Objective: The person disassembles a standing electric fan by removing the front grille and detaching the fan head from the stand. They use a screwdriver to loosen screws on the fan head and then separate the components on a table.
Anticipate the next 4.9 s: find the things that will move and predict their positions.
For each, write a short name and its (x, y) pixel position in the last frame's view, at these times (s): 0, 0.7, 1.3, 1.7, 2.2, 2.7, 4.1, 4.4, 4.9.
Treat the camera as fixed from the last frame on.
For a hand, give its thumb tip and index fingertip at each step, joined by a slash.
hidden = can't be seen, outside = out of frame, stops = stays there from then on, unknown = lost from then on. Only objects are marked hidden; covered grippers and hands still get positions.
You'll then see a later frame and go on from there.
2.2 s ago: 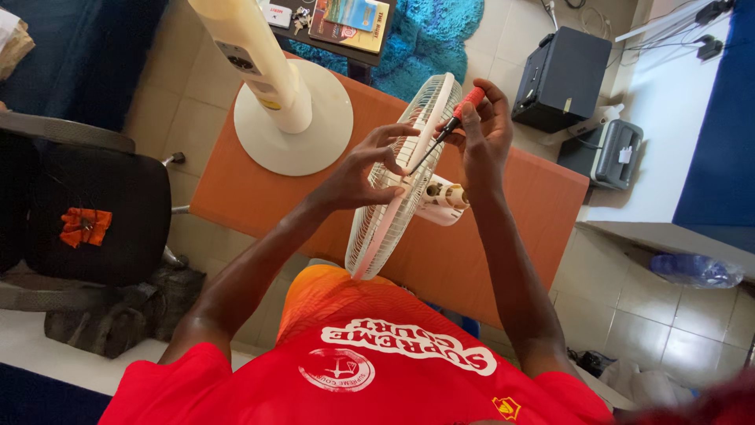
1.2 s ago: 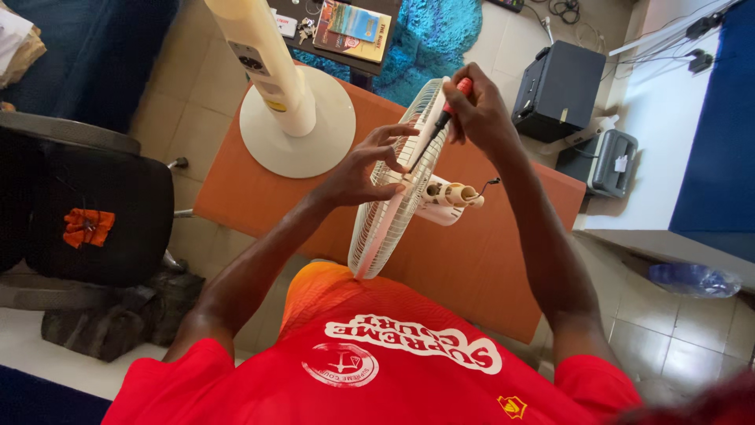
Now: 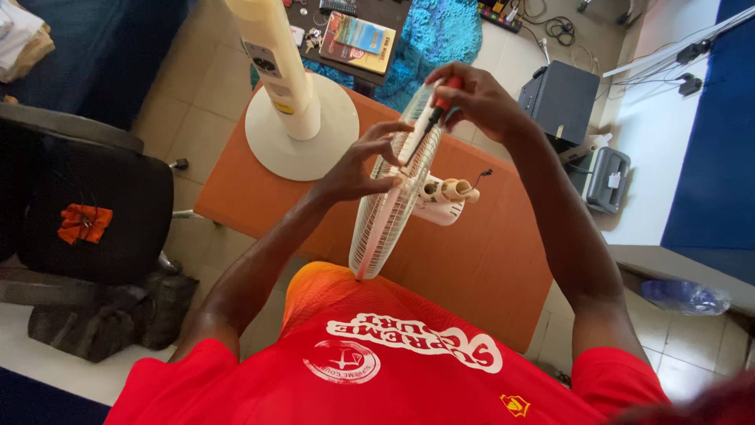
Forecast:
left hand: (398, 182)/(396, 169) (402, 187)/(398, 174) (402, 186)/(398, 172) (401, 179)/(395, 164) (406, 179)/(403, 167) (408, 180)/(405, 166) (416, 186)/(408, 173) stops
right hand: (436, 89)/(429, 85) (429, 89)/(426, 81) (441, 93)/(433, 91) (439, 83)/(443, 88) (436, 92)/(432, 78) (444, 102)/(443, 78) (449, 64)/(437, 87) (446, 72)/(450, 95) (450, 76)/(433, 84)

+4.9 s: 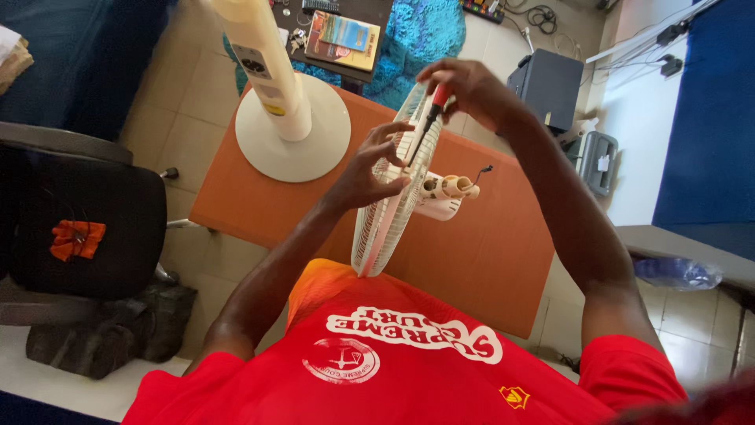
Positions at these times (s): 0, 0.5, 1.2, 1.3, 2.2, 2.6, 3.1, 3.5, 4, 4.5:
right hand: (436, 71)/(420, 80) (427, 87)/(412, 75) (434, 90)/(424, 77) (431, 90)/(426, 84) (434, 68)/(422, 75) (437, 79)/(414, 82) (458, 62)/(425, 68) (450, 83)/(432, 78) (433, 74)/(430, 82) (453, 60)/(427, 73)

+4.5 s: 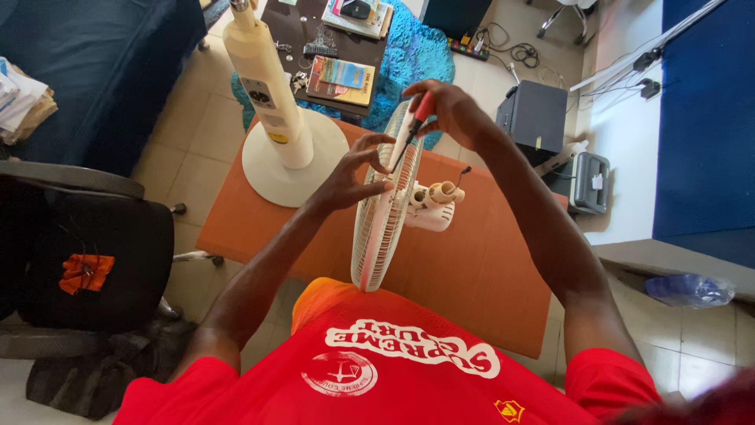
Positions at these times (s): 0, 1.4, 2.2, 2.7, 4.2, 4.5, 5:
right hand: (428, 82)/(406, 95) (420, 75)/(417, 88) (420, 81)/(407, 78) (419, 84)/(414, 78) (423, 86)/(417, 88) (423, 91)/(415, 83) (418, 96)/(419, 97)

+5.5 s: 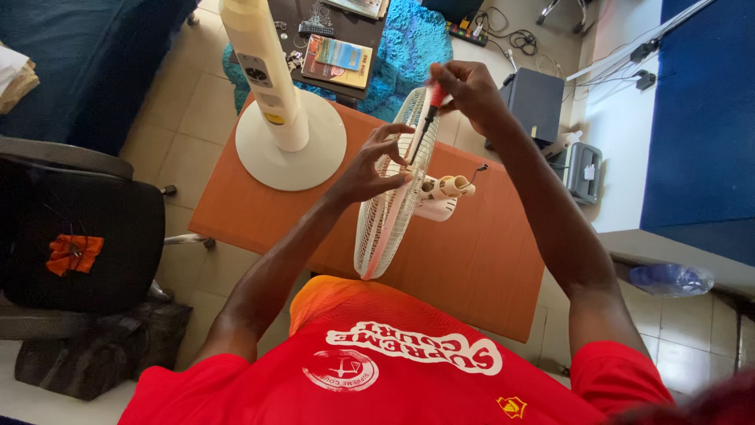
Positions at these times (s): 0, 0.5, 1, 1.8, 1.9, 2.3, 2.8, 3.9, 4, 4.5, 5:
white fan head with grille: (399, 184) (397, 183) (394, 181) (394, 182) (394, 181) (392, 180) (395, 177) (392, 173) (391, 172) (390, 168) (381, 177)
red-handled screwdriver: (429, 118) (428, 117) (430, 112) (430, 129) (430, 131) (432, 126) (435, 121) (434, 118) (434, 118) (480, 124) (463, 249)
left hand: (409, 180)/(400, 170) (406, 175)/(393, 164) (396, 158)/(393, 141) (387, 162)/(381, 153) (385, 159)/(379, 151) (382, 157)/(382, 149) (385, 151)/(383, 144) (386, 140)/(384, 131) (385, 140)/(384, 133) (393, 155)/(388, 116) (389, 183)/(383, 145)
right hand: (435, 67)/(429, 83) (441, 74)/(427, 78) (440, 94)/(443, 87) (450, 116)/(446, 113) (450, 115)/(446, 117) (447, 106)/(445, 106) (450, 93)/(447, 100) (450, 102)/(449, 98) (449, 98)/(449, 101) (502, 132)/(495, 134) (450, 252)/(463, 250)

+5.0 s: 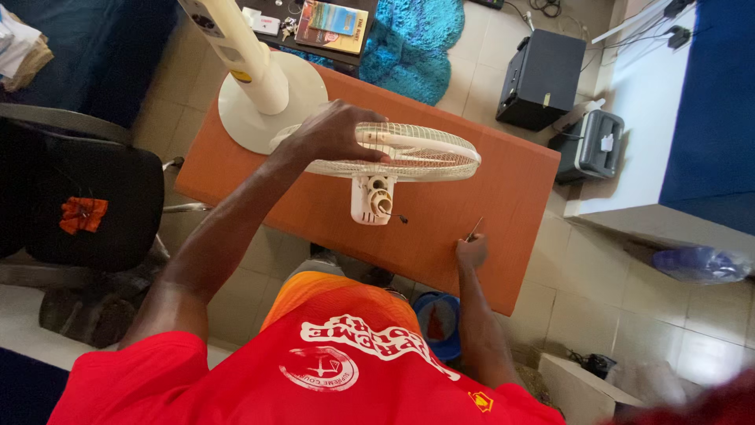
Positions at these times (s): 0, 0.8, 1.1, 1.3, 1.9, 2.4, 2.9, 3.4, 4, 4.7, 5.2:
white fan head with grille: (377, 158) (377, 188) (366, 190) (362, 193) (387, 187) (375, 191) (388, 134) (417, 95) (440, 108) (453, 138) (504, 99)
red-handled screwdriver: (474, 233) hidden hidden hidden hidden (447, 214) stops
left hand: (384, 165)/(381, 124) (391, 213)/(397, 167) (389, 224)/(390, 173) (370, 223)/(374, 182) (316, 180)/(335, 184) (305, 178)/(315, 182) (288, 123)/(298, 115) (323, 71)/(331, 65) (372, 78)/(374, 51) (372, 53)/(411, 40) (381, 136)/(411, 29)
right hand: (461, 235)/(475, 233) (468, 190)/(427, 190) (432, 188)/(409, 188) (416, 197)/(400, 184) (416, 223)/(415, 212) (471, 207)/(450, 205) (461, 174)/(465, 166) (486, 147)/(493, 139) (493, 185)/(487, 173) (484, 226)/(478, 206) (499, 197)/(498, 173)

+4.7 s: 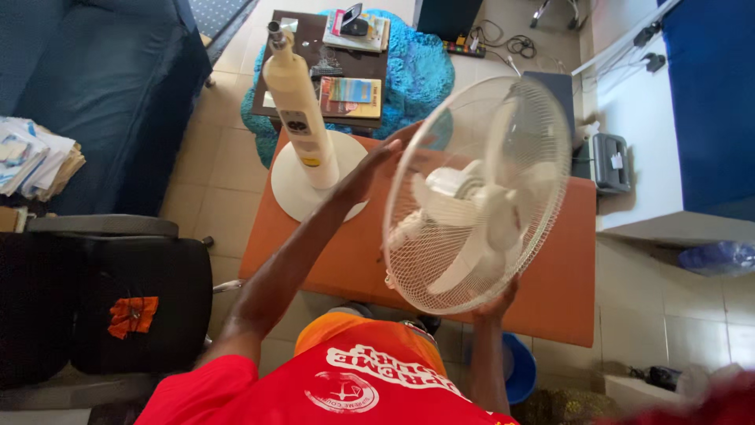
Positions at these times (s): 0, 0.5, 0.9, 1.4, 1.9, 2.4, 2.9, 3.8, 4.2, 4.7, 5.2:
white fan head with grille: (475, 196) (523, 161) (458, 189) (445, 205) (452, 205) (487, 210) (507, 210) (502, 217) (511, 220) stops
cream fan stand with round base: (309, 139) (309, 139) (309, 139) (309, 139) (309, 139) (309, 139) (309, 139) (309, 139) (309, 139) (293, 131) (299, 160)
left hand: (398, 146)/(424, 123) (438, 230)/(440, 129) (405, 171)/(394, 138) (418, 160)/(409, 141) (435, 164)/(428, 142) (467, 166)/(467, 157) (476, 167)/(476, 171) (458, 185)/(444, 172) (301, 132)/(236, 136) (307, 114)/(264, 100) (322, 152)/(300, 113)
right hand: (519, 269)/(506, 249) (530, 242)/(520, 217) (500, 267)/(485, 249) (485, 274)/(469, 260) (482, 271)/(469, 258) (519, 276)/(504, 266) (502, 276)/(474, 270) (422, 220)/(427, 221) (428, 225)/(437, 229) stops

